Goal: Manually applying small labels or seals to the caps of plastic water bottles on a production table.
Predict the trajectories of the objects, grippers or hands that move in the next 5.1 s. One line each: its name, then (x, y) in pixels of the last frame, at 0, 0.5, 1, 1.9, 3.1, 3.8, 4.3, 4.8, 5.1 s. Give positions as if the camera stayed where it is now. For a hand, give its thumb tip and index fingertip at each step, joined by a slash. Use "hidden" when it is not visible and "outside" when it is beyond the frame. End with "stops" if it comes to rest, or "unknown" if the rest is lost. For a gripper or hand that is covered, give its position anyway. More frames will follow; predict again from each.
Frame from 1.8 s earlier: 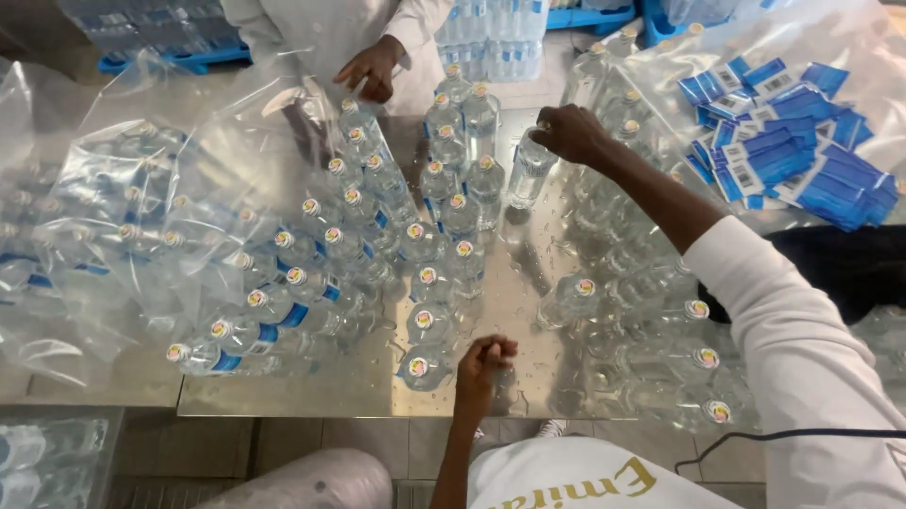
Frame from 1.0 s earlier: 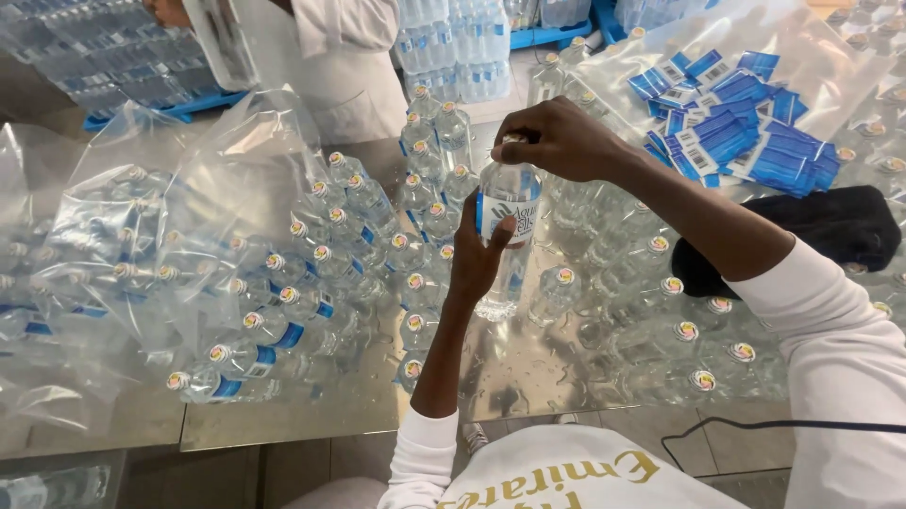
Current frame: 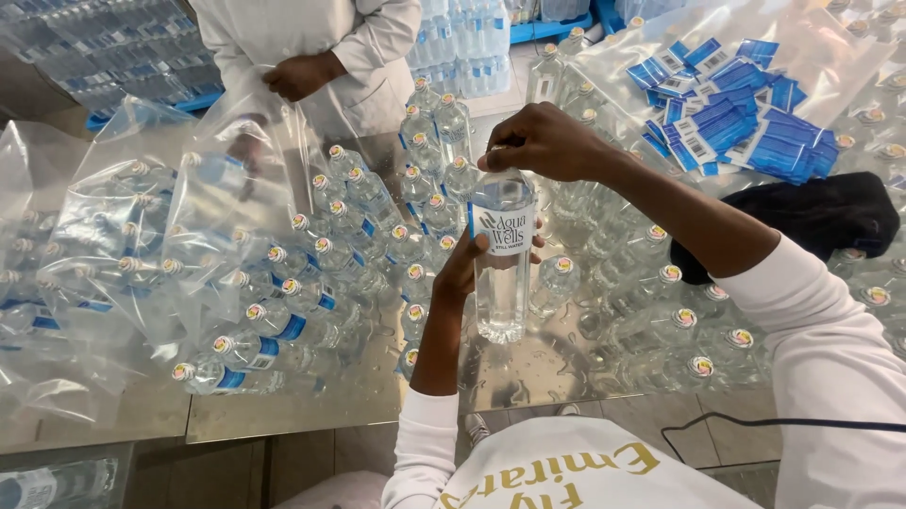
clear water bottle with Aqua Wells label: (503, 250) (515, 210) (485, 155) (565, 111) stops
blue and white label sleeve: hidden hidden hidden (687, 147) (543, 312) (562, 313) (560, 310) (560, 323) (561, 328)
left hand: (481, 237)/(525, 206) (498, 228)/(502, 196) (482, 429)/(476, 392) (478, 377)/(483, 358) (533, 285)/(546, 297) (550, 284)/(544, 288) (566, 309)/(544, 285) (554, 313)/(552, 295) (558, 312)/(557, 309)
right hand: (486, 163)/(492, 168) (504, 139)/(517, 139) (470, 128)/(476, 121) (681, 183)/(680, 142) (547, 310)/(557, 311) (583, 293)/(575, 286) (568, 310)/(574, 292) (575, 310)/(577, 317) (570, 330)/(580, 327)

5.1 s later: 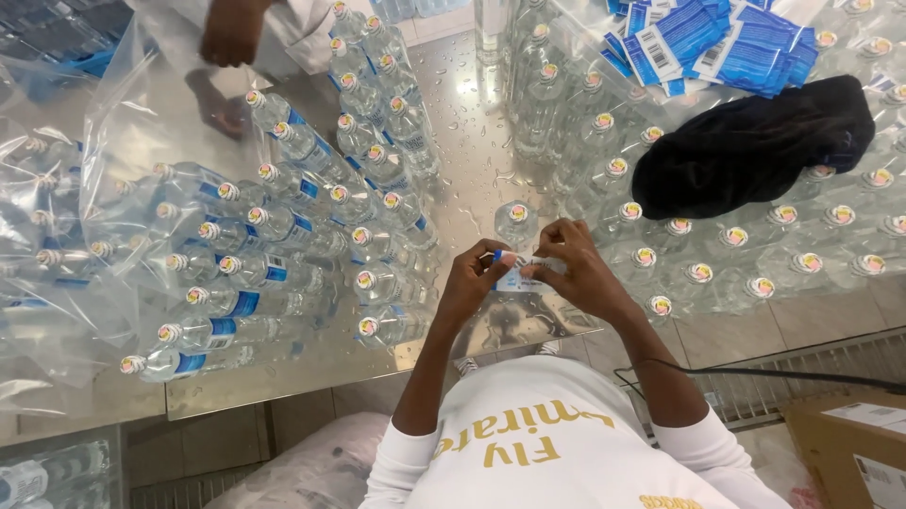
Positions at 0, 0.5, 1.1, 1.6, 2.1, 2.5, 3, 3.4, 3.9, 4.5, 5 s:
clear capped water bottle: (515, 225) (515, 225) (515, 225) (519, 226) (517, 229) (521, 228) (522, 230) (520, 230) (517, 234) (427, 170) (424, 169)
blue and white label sleeve: (517, 273) (515, 266) (522, 210) (519, 221) (516, 225) (520, 227) (518, 233) (515, 234) hidden hidden hidden
left hand: (513, 258)/(513, 254) (513, 233)/(513, 238) (500, 207)/(512, 194) (502, 209)/(512, 187) (494, 210)/(507, 198) (494, 221)/(503, 203) (489, 223)/(501, 204) (484, 232)/(493, 219) (485, 232)/(490, 228) (473, 308)/(457, 283) (477, 326)/(482, 310)
right hand: (525, 274)/(537, 270) (528, 293)/(533, 284) (518, 244)/(520, 230) (526, 246)/(526, 226) (539, 220)/(533, 206) (542, 226)/(541, 203) (545, 227)/(540, 205) (548, 228)/(538, 211) (502, 260)/(530, 225) (446, 201)/(448, 154) (543, 72)/(544, 64)

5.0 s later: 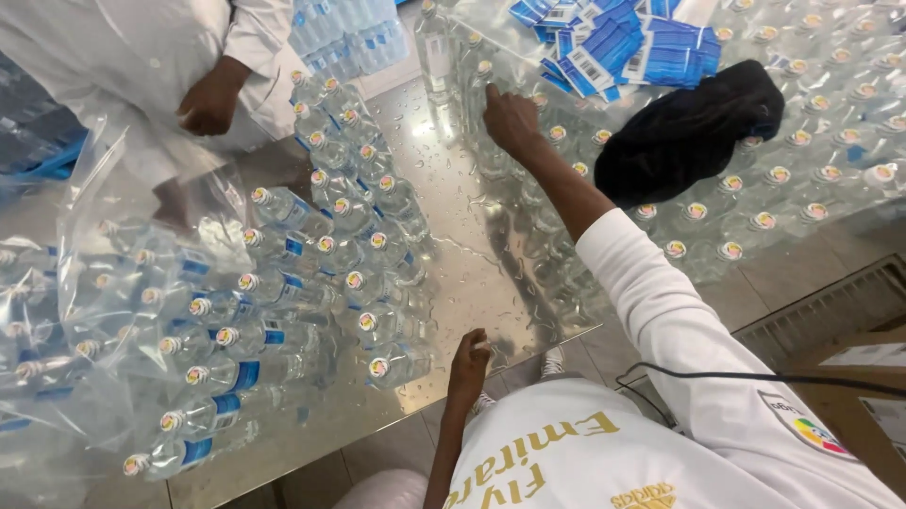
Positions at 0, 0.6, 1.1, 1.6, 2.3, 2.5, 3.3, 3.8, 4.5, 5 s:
clear capped water bottle: (494, 136) (510, 232) stops
blue and white label sleeve: hidden hidden (579, 71) (533, 163) (483, 294) (469, 324) (495, 285) (504, 293) (514, 262) (514, 224)
left hand: (483, 347)/(484, 331) (504, 333)/(508, 323) (504, 332)/(508, 322) (485, 283)/(491, 265) (451, 276)/(475, 286) (436, 282)/(469, 314) (485, 272)/(478, 261) (485, 282)/(484, 260) (505, 229)/(496, 248) (504, 199)/(491, 208)
right hand: (493, 101)/(492, 95) (499, 202)/(513, 191) (584, 76)/(586, 86) (546, 155)/(551, 129) (485, 271)/(498, 268) (464, 335)/(470, 332) (502, 286)/(501, 265) (516, 278)/(512, 280) (530, 255)/(537, 247) (520, 232)/(527, 224)

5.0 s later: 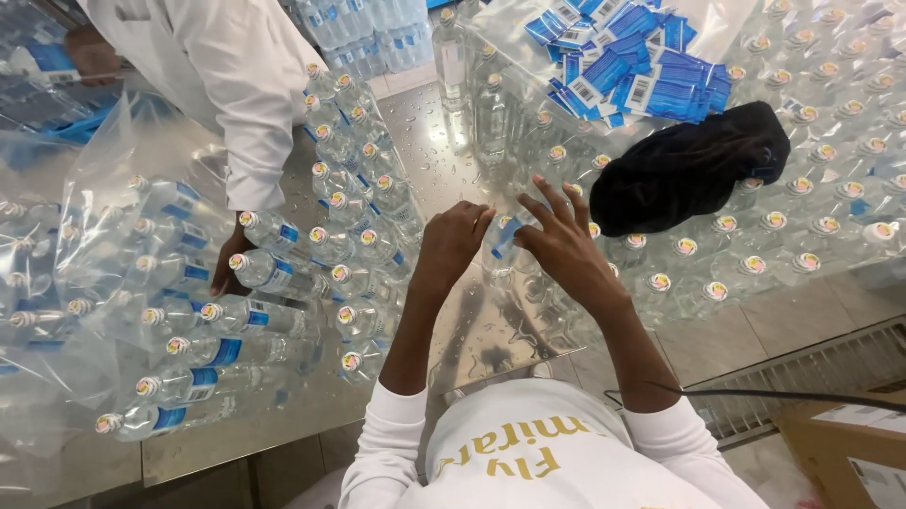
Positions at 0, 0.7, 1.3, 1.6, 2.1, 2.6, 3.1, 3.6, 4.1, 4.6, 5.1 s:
clear capped water bottle: (503, 240) (503, 240) (504, 248) (489, 275) (479, 279) (479, 280) (479, 281) (481, 285) (442, 302) (389, 286) (369, 279)
blue and white label sleeve: (507, 236) (513, 223) (507, 241) (490, 268) (477, 272) (478, 280) (481, 285) hidden hidden hidden hidden
clear water bottle with blue label: (365, 359) (365, 359) (365, 359) (365, 359) (365, 359) (365, 359) (365, 359) (365, 359) (365, 359) (348, 352) (371, 317)
left hand: (499, 211)/(487, 218) (492, 212)/(501, 209) (495, 220)/(508, 214) (473, 250)/(476, 235) (470, 286)/(464, 255) (465, 284)/(460, 259) (456, 286)/(458, 262) (457, 295)/(456, 289) (436, 356)/(429, 350) (395, 352)/(350, 352) (405, 329)/(338, 331)
right hand: (510, 245)/(519, 238) (514, 248)/(522, 244) (488, 270)/(521, 232) (482, 303)/(498, 265) (495, 268)/(492, 242) (499, 268)/(487, 255) (504, 268)/(490, 255) (496, 309)/(493, 268) (444, 329)/(448, 286) (397, 313)/(410, 282) (399, 303)/(401, 276)

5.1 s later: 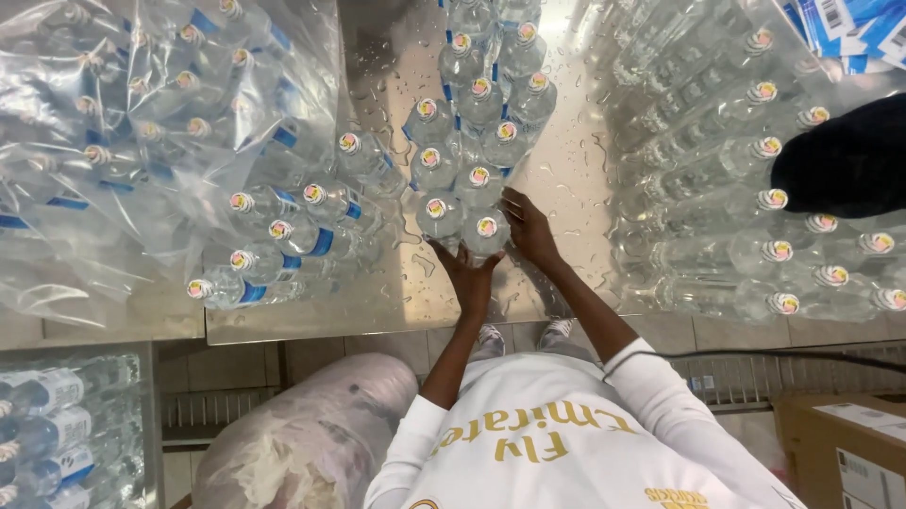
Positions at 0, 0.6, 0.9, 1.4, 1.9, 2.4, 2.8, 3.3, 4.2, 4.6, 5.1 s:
clear capped water bottle: (739, 298) (739, 298) (739, 298) (746, 293) (634, 260) (614, 208) stops
blue and white label sleeve: hidden hidden hidden hidden hidden (839, 6) outside outside (661, 210) (633, 256) (641, 242)
clear water bottle with blue label: (486, 233) (498, 215) stops
left hand: (506, 252)/(428, 237) (423, 219)/(412, 187) (419, 193)/(390, 161) (446, 273)/(439, 273) (618, 306)/(596, 245) (588, 266)/(558, 231) (580, 283)/(576, 266) (711, 254)/(721, 253) (659, 189)/(649, 204) (616, 212)/(631, 263) (618, 202)/(631, 220)
right hand: (496, 220)/(505, 191) (584, 299)/(578, 286) (644, 334)/(635, 318) (750, 299)/(778, 288) (641, 253)/(654, 240) (812, 38)/(822, 7) (849, 0)/(865, 19) outside (692, 189)/(676, 202) (632, 232)/(647, 252) (646, 244)/(655, 222)

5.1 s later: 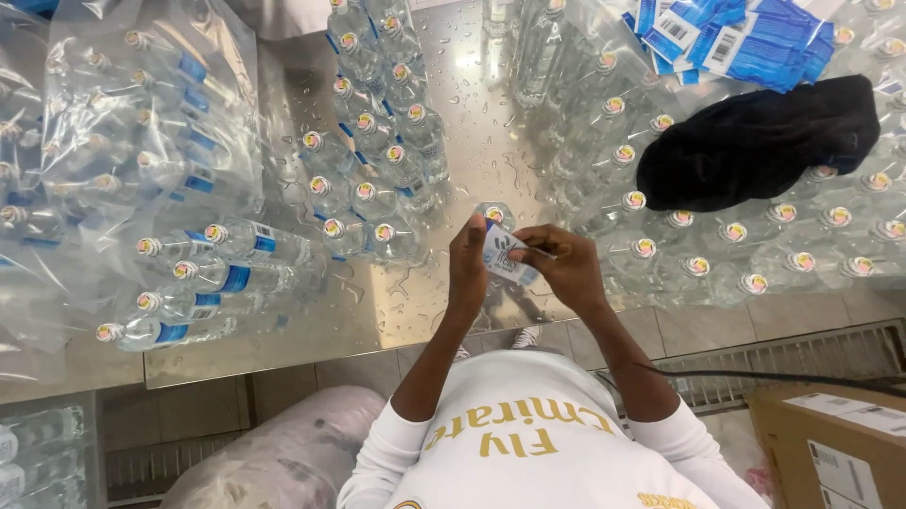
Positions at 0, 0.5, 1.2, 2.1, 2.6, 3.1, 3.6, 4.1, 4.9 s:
blue and white label sleeve: (508, 254) (513, 235) (500, 209) (494, 213) (493, 213) (496, 219) (497, 228) hidden hidden
left hand: (479, 219)/(501, 235) (512, 255)/(501, 199) (506, 197)/(488, 216) (478, 217)/(487, 187) (478, 225)/(481, 195) (480, 224)/(475, 197) (472, 228)/(475, 202) (470, 228)/(474, 204) (460, 237)/(467, 223)
right hand: (513, 256)/(518, 234) (537, 237)/(533, 240) (523, 233)/(525, 227) (507, 240)/(505, 226) (513, 206)/(508, 187) (515, 220)/(508, 198) (523, 219)/(511, 202) (526, 221)/(513, 205) (527, 229)/(517, 205)

